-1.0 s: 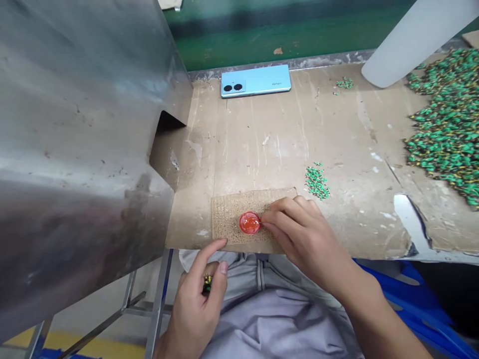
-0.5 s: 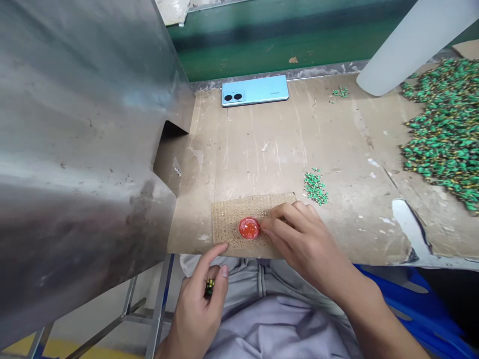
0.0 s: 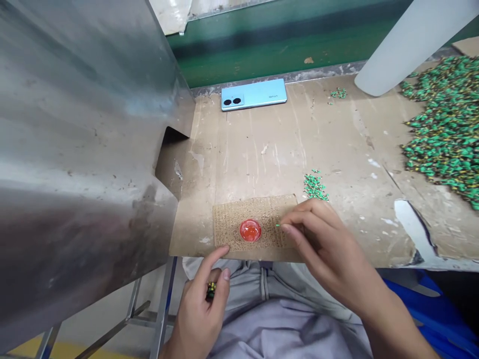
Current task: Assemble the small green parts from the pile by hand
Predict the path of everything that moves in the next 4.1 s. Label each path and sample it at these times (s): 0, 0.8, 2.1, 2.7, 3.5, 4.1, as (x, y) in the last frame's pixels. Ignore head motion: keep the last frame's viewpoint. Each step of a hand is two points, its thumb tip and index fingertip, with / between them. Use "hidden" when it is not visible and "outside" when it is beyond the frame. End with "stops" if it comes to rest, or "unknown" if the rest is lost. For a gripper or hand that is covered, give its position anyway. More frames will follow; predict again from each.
tiny green part: (278, 226) (285, 227) hidden (279, 206) (278, 201) (278, 205)
left hand: (224, 269)/(225, 250) (226, 267)/(232, 247) stops
right hand: (285, 225)/(280, 231) (289, 226)/(289, 231) (290, 221)/(283, 222) (281, 204)/(282, 208) (280, 200)/(280, 202) (281, 204)/(280, 209)

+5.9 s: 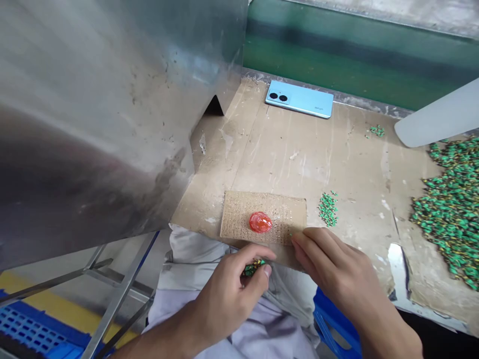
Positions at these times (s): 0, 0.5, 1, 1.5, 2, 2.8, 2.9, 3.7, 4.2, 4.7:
handful of green and gold parts: (253, 267) (254, 270) (253, 277) (253, 273) (268, 278) (255, 272) (252, 269) (256, 277) (256, 274) (244, 278)
tiny green part: hidden (310, 254) (296, 268) (293, 276) (300, 272) (294, 268) (297, 254) (302, 262) (306, 268) (285, 294)
left hand: (268, 267)/(276, 267) (272, 268)/(269, 268) (282, 282)/(272, 280) (276, 281)/(268, 274) (271, 272)/(276, 272) (274, 273)/(268, 279) (272, 270)/(270, 274) (280, 278)/(281, 248) (286, 283)/(282, 283) (289, 306)/(280, 292)
right hand: (300, 247)/(292, 245) (313, 257)/(309, 260) (303, 268)/(301, 278) (296, 270)/(290, 284) (302, 262)/(300, 285) (298, 267)/(296, 273) (298, 261)/(296, 262) (297, 260)/(287, 258) (310, 267)/(306, 276) (288, 285)/(285, 298)

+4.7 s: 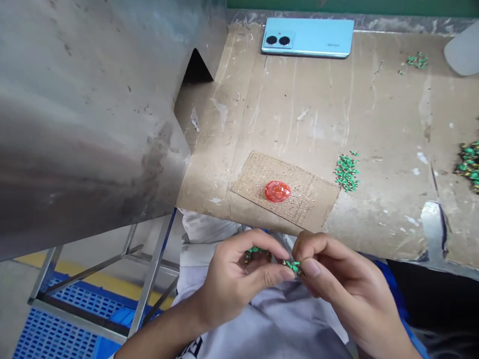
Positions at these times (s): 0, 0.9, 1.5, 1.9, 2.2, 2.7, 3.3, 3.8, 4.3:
handful of green and gold parts: (253, 253) (256, 260) (260, 257) (259, 259) (260, 261) (261, 265) (258, 268) (259, 264) (248, 264)
tiny green part: (298, 265) (298, 275) (297, 273) (297, 277) (297, 282) (300, 278) (296, 278) (293, 269) (293, 267)
green and gold bead part: (291, 266) (297, 276) (296, 274) (296, 277) (296, 282) (297, 279) (293, 278) (290, 268) (289, 266)
left hand: (303, 276)/(292, 264) (304, 281)/(297, 278) (306, 283)/(300, 275) (307, 285)/(298, 279) (306, 288)/(298, 287) (309, 298)/(304, 275) (288, 283)/(293, 280) (292, 279)/(294, 269) (281, 251)/(296, 265)
right hand: (301, 256)/(298, 268) (296, 263)/(298, 281) (294, 262)/(301, 282) (293, 268)/(301, 286) (293, 282)/(298, 293) (306, 286)/(298, 291) (308, 285)/(297, 297) (302, 276)/(293, 284) (303, 275)/(294, 283)

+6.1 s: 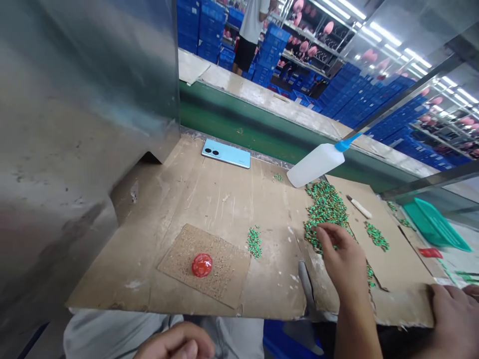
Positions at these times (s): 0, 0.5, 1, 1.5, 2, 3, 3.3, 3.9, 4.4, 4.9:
red glue cap: (202, 264) (202, 264) (202, 264) (202, 264) (202, 264) (202, 264) (202, 264) (204, 266) (198, 276) (200, 275)
handful of green and gold parts: hidden hidden outside outside outside outside (170, 350) (135, 312) (100, 346) (121, 339)
tiny green part: hidden hidden hidden hidden hidden (219, 348) (216, 351) (250, 269) (245, 272) (209, 280)
right hand: (317, 227)/(315, 229) (330, 217)/(326, 215) (264, 235)/(257, 231) (264, 240)/(265, 240) (269, 240)/(267, 239) (228, 348)/(217, 356) (226, 349)/outside (252, 275)/(251, 272) (249, 279)/(247, 281) (216, 284)/(212, 291)

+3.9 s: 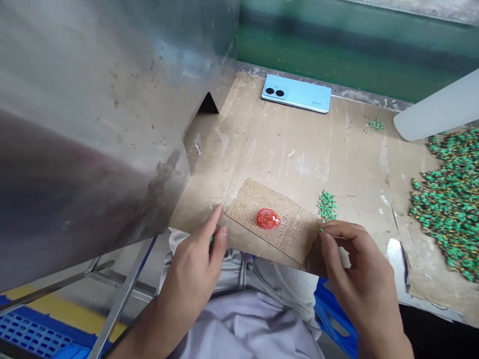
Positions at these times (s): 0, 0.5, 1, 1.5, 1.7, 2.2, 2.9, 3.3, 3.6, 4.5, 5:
handful of green and gold parts: (212, 240) (194, 256) (205, 255) (206, 255) (206, 257) (206, 258) (203, 256) (206, 256) stops
tiny green part: (320, 230) (315, 232) (277, 231) (274, 227) (272, 228) (273, 226) (308, 232) (298, 235) (276, 226) (295, 227) (297, 232)
left hand: (221, 229)/(220, 208) (213, 241)/(221, 232) (218, 239)/(221, 219) stops
right hand: (323, 237)/(321, 234) (320, 240)/(318, 240) (285, 236)/(283, 242) (280, 231)/(277, 237) (280, 232)/(277, 237) (278, 229)/(275, 236) (309, 237)/(308, 243) (304, 239)/(302, 242) (285, 232)/(278, 232) (302, 234)/(296, 235) (303, 237)/(300, 241)

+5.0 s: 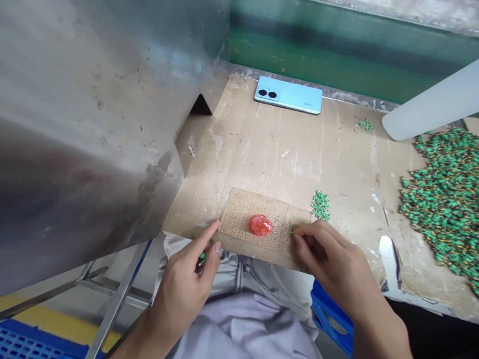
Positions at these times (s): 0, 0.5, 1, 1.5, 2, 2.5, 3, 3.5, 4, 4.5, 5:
handful of green and gold parts: (202, 258) (202, 259) (201, 259) (223, 269) (245, 281) (236, 278) (223, 278) (224, 287) (226, 290) stops
tiny green part: (292, 232) (292, 231) (293, 232) (301, 268) (286, 282) (285, 285) (267, 285) (261, 294) (258, 296) (259, 302) (262, 298)
green and gold bead part: hidden hidden hidden hidden hidden (253, 278) (256, 283) (257, 294) (255, 296) (256, 302) (258, 298)
left hand: (215, 244)/(217, 222) (215, 244)/(218, 221) (214, 245)/(216, 224) (238, 270)/(250, 260) (249, 270)/(252, 278) (254, 277)/(264, 270) (260, 282)/(260, 279) (256, 297)/(261, 293) (253, 298)/(262, 297) (256, 299)/(258, 303) (263, 306)/(260, 294)
right hand: (298, 237)/(296, 241) (298, 234)/(297, 241) (299, 236)/(297, 242) (302, 272)/(301, 275) (286, 285)/(286, 287) (284, 285)/(283, 292) (270, 289)/(269, 296) (263, 294)/(263, 305) (262, 297)/(260, 305) (262, 303)/(258, 309) (261, 307)/(260, 310)

